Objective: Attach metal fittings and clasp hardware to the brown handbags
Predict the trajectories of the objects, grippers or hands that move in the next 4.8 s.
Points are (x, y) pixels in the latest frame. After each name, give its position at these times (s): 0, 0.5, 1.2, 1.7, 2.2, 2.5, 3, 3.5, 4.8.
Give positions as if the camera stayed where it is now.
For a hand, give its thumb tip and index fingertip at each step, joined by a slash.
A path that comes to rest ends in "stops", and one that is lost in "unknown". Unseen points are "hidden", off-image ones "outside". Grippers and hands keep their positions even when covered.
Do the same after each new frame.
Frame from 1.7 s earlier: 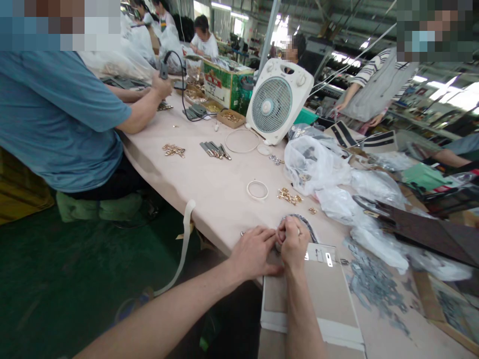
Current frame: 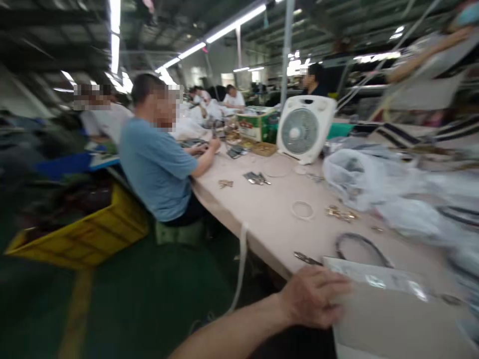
beige handbag panel with handle: (397, 319) outside stops
long white tape strip: (242, 267) (233, 269) (249, 300) (271, 304) (273, 307) (277, 299) (285, 310) (326, 338) (343, 334)
left hand: (341, 313)/(349, 289) (232, 224)/(235, 230) (337, 308)/(336, 313) (409, 353)/outside (401, 347)/outside (406, 350)/outside (399, 321)/(396, 333) (379, 311)/(381, 323) (383, 306)/(383, 316)

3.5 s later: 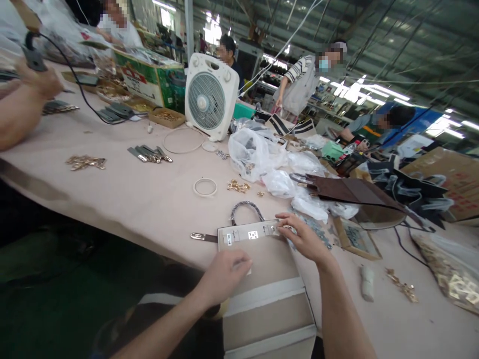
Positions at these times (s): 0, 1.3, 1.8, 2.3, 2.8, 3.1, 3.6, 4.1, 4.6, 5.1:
long white tape strip: (217, 304) (229, 290) (217, 308) (211, 318) (209, 316) (212, 310) (210, 319) (210, 317) (209, 314) (200, 319)
left hand: (251, 263)/(252, 271) (252, 259)/(254, 265) (249, 274)/(248, 243) (241, 284)/(252, 249) (243, 275)/(243, 283) (244, 272)/(243, 278) (243, 276)/(245, 281) (242, 274)/(245, 278) (245, 268)/(247, 273) (238, 261)/(245, 248)
right hand: (282, 227)/(279, 230) (268, 233)/(266, 222) (268, 224)/(268, 220) (247, 276)/(238, 270) (248, 277)/(247, 280) (249, 272)/(247, 277) (267, 237)/(264, 237) (251, 233)/(250, 237) (249, 227)/(248, 224) (256, 224)/(254, 220)

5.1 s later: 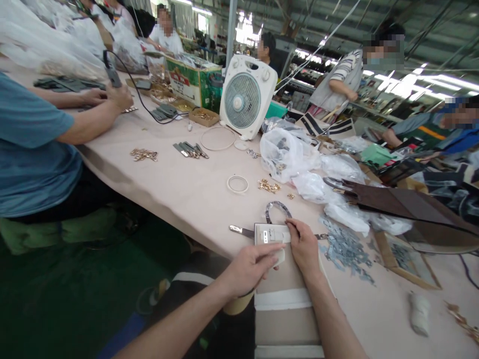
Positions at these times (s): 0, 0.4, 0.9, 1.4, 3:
long white tape strip: (241, 304) (235, 308) (228, 322) (218, 327) (200, 317)
left hand: (278, 258)/(282, 247) (270, 264)/(275, 238) (272, 265)/(276, 269) (269, 259)/(268, 264) (248, 260)/(253, 264)
right hand: (291, 225)/(287, 221) (289, 265)/(284, 253) (277, 270)/(274, 269) (295, 268)/(294, 268) (261, 227)/(259, 226)

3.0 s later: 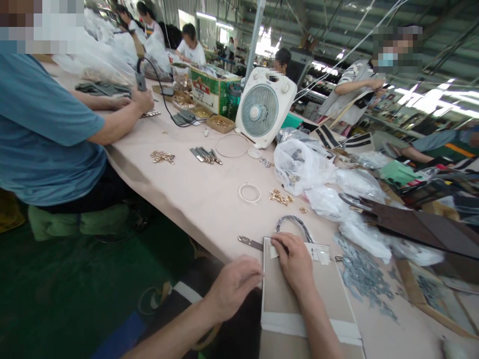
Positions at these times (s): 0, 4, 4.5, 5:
long white tape strip: (210, 334) hidden (193, 232) (193, 232)
brown handbag panel with handle: (423, 227) outside outside hidden
right hand: (274, 242)/(271, 239) (427, 224)/(415, 215) unknown

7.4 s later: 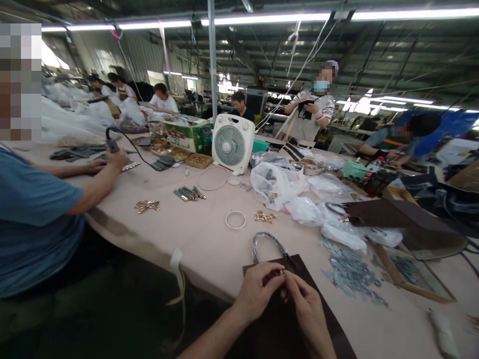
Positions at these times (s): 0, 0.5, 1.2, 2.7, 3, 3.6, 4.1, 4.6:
small gold clasp fitting: (283, 272) (264, 217) hidden hidden hidden hidden hidden hidden
small white plastic bag: (344, 237) (344, 237) (344, 237) (352, 232) (330, 230) (301, 235) (297, 241) (294, 225)
left hand: (283, 277)/(286, 270) (265, 223)/(268, 218) (299, 220)/(304, 211) (294, 229)/(298, 212) (317, 229)/(310, 221) (297, 231)/(289, 220) (294, 240)/(286, 222) (281, 225)/(279, 209)
right hand: (287, 277)/(280, 271) (298, 281)/(292, 272) unknown

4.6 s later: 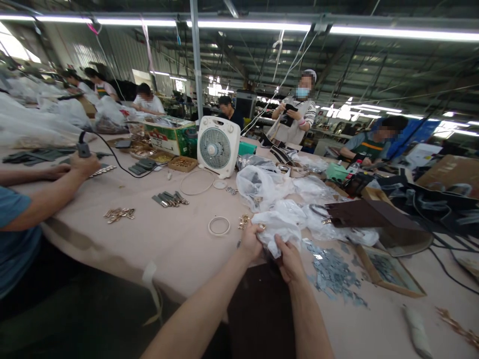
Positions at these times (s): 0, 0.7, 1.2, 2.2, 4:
small white plastic bag: (275, 231) (279, 236) (290, 243) (318, 226) (323, 239)
crumpled white plastic bag: (290, 210) (290, 210) (290, 210) (290, 214) (287, 238)
left hand: (263, 232)/(261, 215) (273, 234)/(266, 219) (284, 233)/(284, 233) (280, 218)/(287, 219) (283, 230)/(278, 223)
right hand: (277, 236)/(274, 234) (280, 242)/(284, 227) (283, 261)/(282, 245) (327, 245)/(319, 234) (284, 255)/(292, 247)

